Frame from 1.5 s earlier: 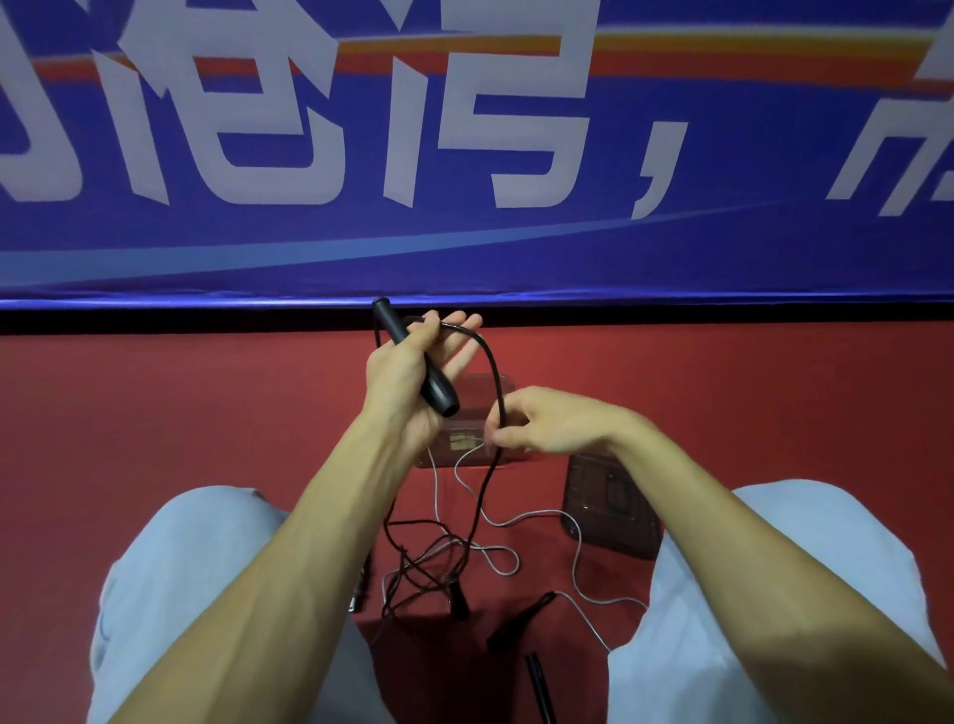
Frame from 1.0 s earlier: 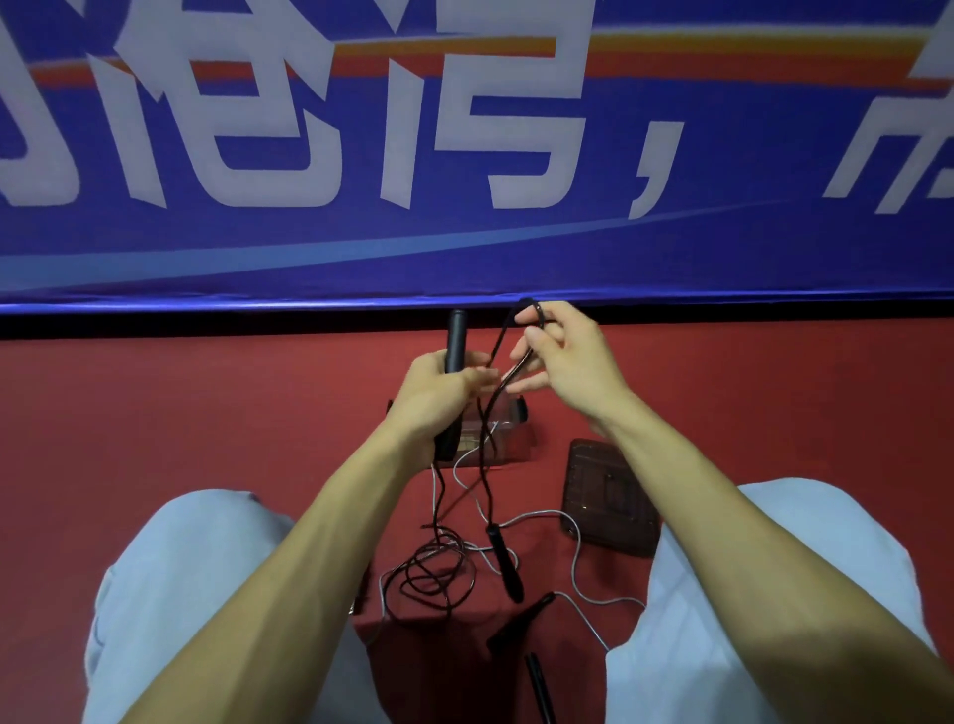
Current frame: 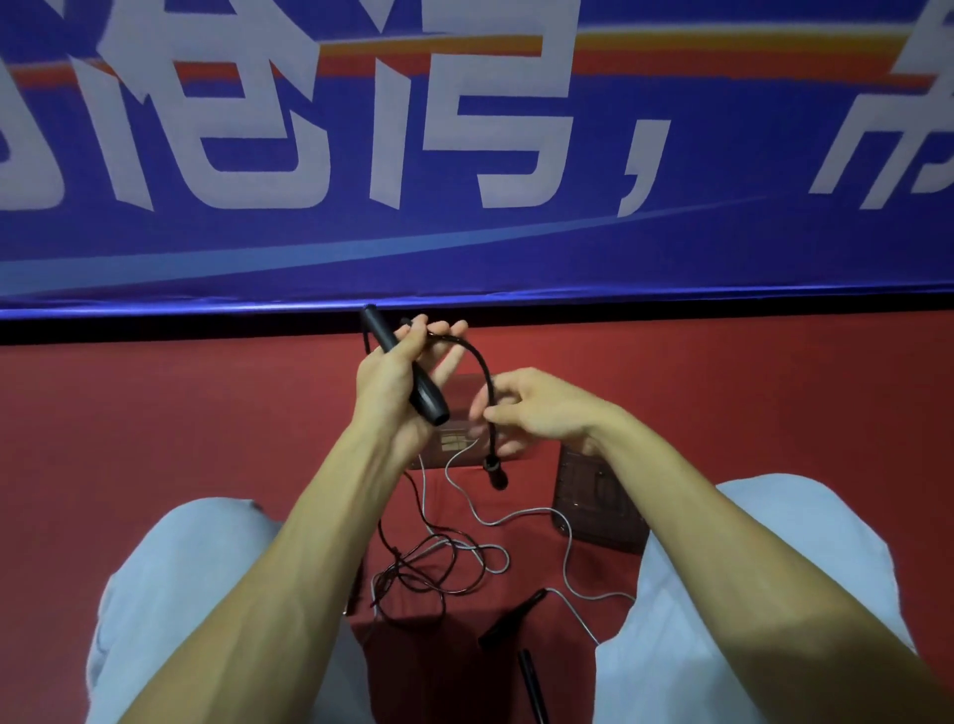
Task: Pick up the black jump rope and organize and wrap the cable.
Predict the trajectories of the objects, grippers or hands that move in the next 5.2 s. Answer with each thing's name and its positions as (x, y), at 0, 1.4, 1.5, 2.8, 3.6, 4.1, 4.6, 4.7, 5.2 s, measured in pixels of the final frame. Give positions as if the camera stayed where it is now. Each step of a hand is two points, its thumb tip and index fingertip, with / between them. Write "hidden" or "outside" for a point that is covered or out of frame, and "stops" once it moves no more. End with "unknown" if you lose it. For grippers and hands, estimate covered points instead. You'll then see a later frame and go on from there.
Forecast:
black jump rope: (408, 369) (489, 384) (493, 391) (481, 373) (391, 320) (409, 337) (524, 412) (508, 434) (489, 362)
left hand: (426, 323)/(427, 318) (505, 394)/(481, 394) (506, 399)/(483, 396) (477, 395)/(482, 376) (424, 305)/(423, 322) (443, 335)/(402, 335) (531, 400)/(509, 434) (549, 446)/(520, 446) (447, 348)/(483, 344)
right hand: (488, 415)/(473, 417) (558, 305)/(563, 348) (543, 299)/(545, 341) (547, 306)/(542, 343) (469, 468)/(477, 487) (485, 432)/(482, 439) (507, 370)/(524, 361) (496, 389)/(529, 366) (534, 351)/(517, 356)

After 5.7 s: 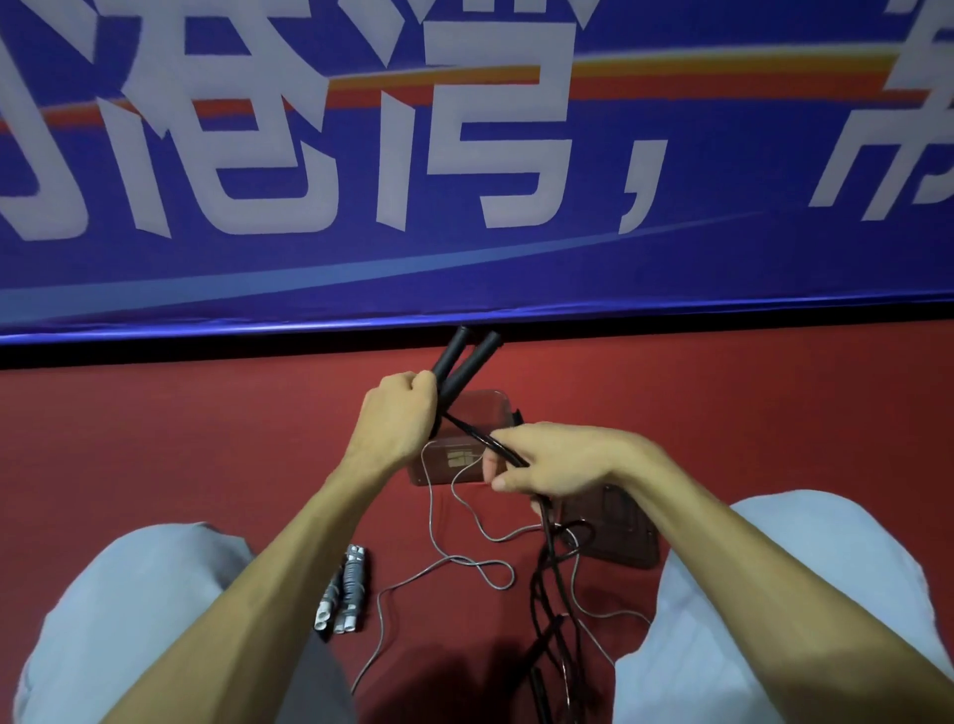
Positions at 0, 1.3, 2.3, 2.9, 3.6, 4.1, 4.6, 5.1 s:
black jump rope: (449, 385) (494, 424) (463, 376) (422, 361) (497, 430) (504, 452) (493, 420) (455, 356)
left hand: (423, 372)/(432, 411) (494, 395)/(479, 411) (456, 392)/(472, 340) (423, 361)/(427, 379) (490, 445)/(484, 431) (542, 481)/(514, 449) (473, 434)/(487, 424) (433, 361)/(451, 348)
right hand: (495, 479)/(494, 480) (494, 391)/(520, 391) (507, 402)/(510, 412) (520, 445)/(510, 452) (535, 377)/(516, 373) (509, 397)/(507, 396) (557, 401)/(537, 393) (527, 435)/(484, 415)

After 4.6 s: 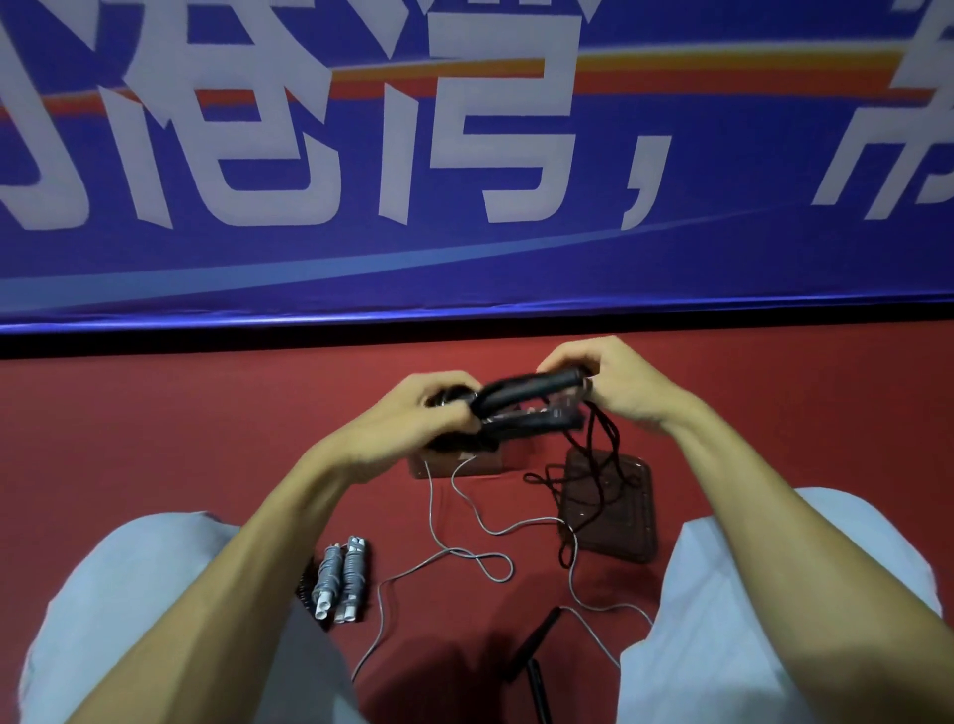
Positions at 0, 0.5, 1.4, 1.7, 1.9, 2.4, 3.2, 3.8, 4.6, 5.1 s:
black jump rope: (495, 412) (458, 348) (440, 370) (461, 412) (477, 443) (503, 454) (448, 344) (422, 354) (497, 453) (485, 399)
left hand: (475, 425)/(489, 415) (436, 352)/(454, 340) (451, 386)/(429, 359) (458, 435)/(458, 394) (458, 467)/(466, 436) (525, 476)/(508, 455) (436, 355)/(460, 332) (438, 373)/(415, 347) (479, 479)/(487, 452) (500, 408)/(498, 385)
right hand: (558, 394)/(539, 386) (528, 427)/(486, 407) (527, 439)/(533, 449) (514, 427)/(501, 426) (501, 427)/(494, 417) (489, 407)/(521, 401) (504, 395)/(482, 404) (495, 414)/(514, 436) (497, 399)/(515, 394) (525, 381)/(522, 388)

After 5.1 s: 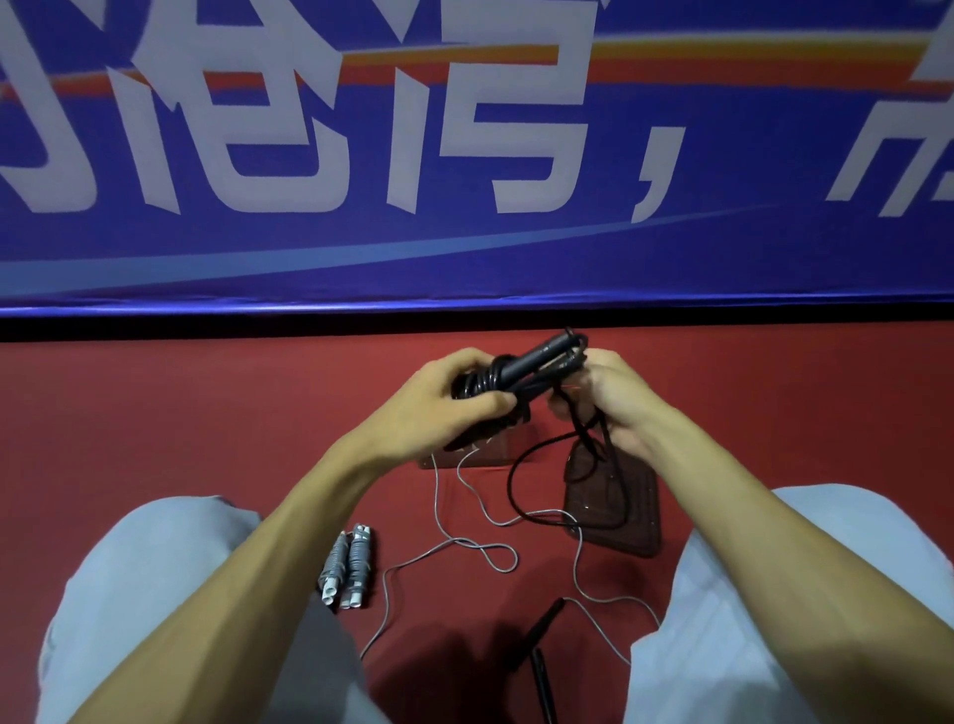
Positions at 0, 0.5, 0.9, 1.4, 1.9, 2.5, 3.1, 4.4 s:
black jump rope: (499, 388) (442, 337) (427, 335) (387, 342) (458, 342) (407, 337) (490, 442) (367, 355)
left hand: (516, 398)/(513, 375) (446, 329)/(449, 321) (437, 326)/(427, 316) (390, 328)/(385, 329) (451, 320)/(468, 341) (431, 338)/(406, 330) (470, 466)/(486, 441) (354, 336)/(369, 338)
right hand: (540, 372)/(537, 378) (518, 404)/(499, 417) (535, 418)/(513, 427) (528, 473)/(525, 464) (478, 419)/(486, 397) (536, 443)/(522, 445) (509, 403)/(502, 407) (516, 426)/(505, 430)

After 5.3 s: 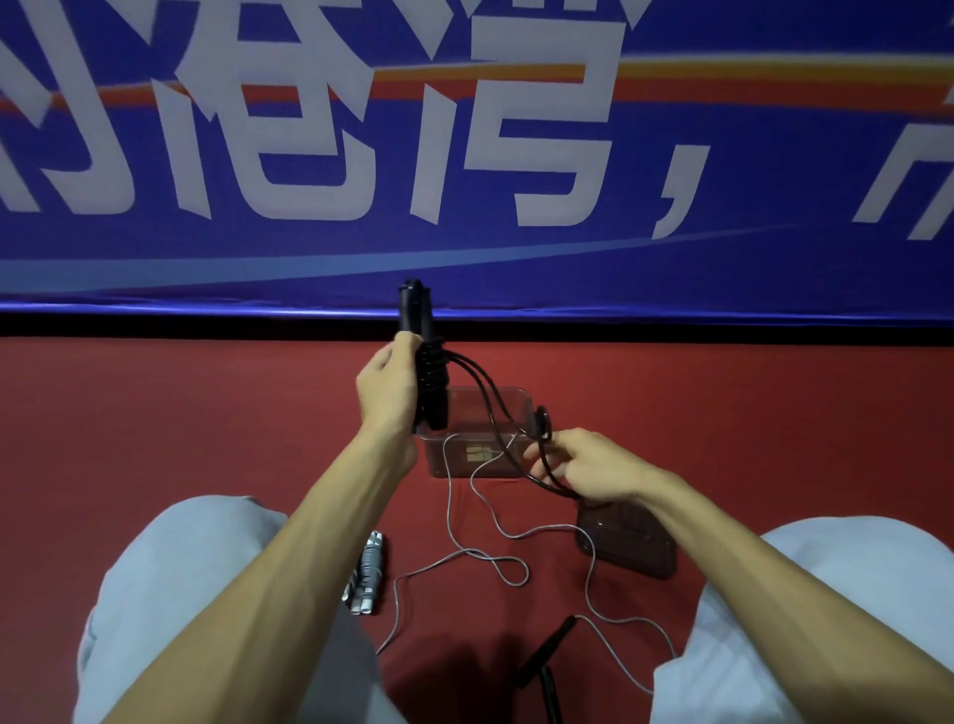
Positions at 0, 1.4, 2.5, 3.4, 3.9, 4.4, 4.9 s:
black jump rope: (425, 363) (507, 440) (502, 389) (481, 388) (500, 444) (527, 451) (525, 438)
left hand: (421, 345)/(437, 351) (507, 463)/(507, 425) (499, 375)/(525, 345) (499, 388)/(479, 353) (505, 465)/(502, 424) (535, 475)/(561, 447) (564, 437)/(570, 424)
right hand: (569, 467)/(530, 466) (552, 417)/(540, 425) (545, 441)/(537, 425) (536, 461)/(521, 462) (533, 438)/(557, 462) (548, 380)/(529, 396) (555, 399)/(563, 426)

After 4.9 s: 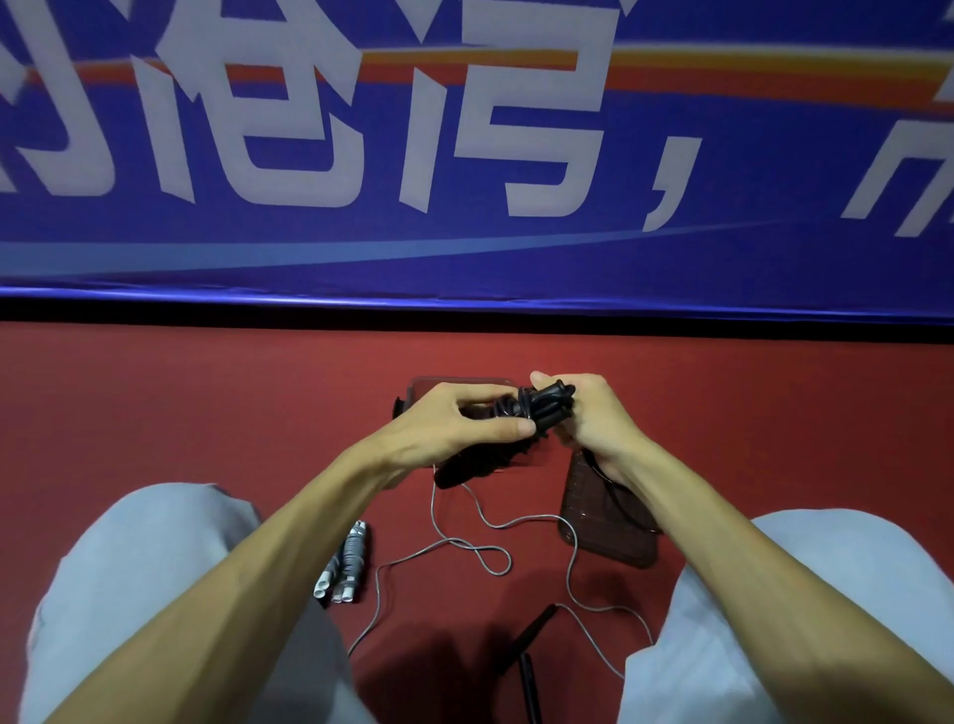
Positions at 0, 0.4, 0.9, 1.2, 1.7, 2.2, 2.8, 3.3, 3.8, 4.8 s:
black jump rope: (501, 427) (488, 425) (455, 399) (477, 437) (497, 446) (484, 414) (481, 410) (487, 398) (478, 406) (484, 391)
left hand: (536, 425)/(545, 413) (505, 397)/(518, 405) (480, 381)/(473, 361) (497, 463)/(503, 409) (536, 475)/(523, 449) (503, 388)/(519, 345) (496, 365)/(513, 357) (494, 344)/(520, 369) (487, 355)/(505, 353) (490, 345)/(507, 323)
right hand: (534, 389)/(540, 415) (529, 383)/(540, 424) (508, 424)/(540, 448) (497, 457)/(499, 455) (502, 410)/(537, 416) (532, 388)/(539, 422) (548, 350)/(564, 300) (530, 335)/(544, 301) (516, 353)/(518, 340) (522, 344)/(532, 349)

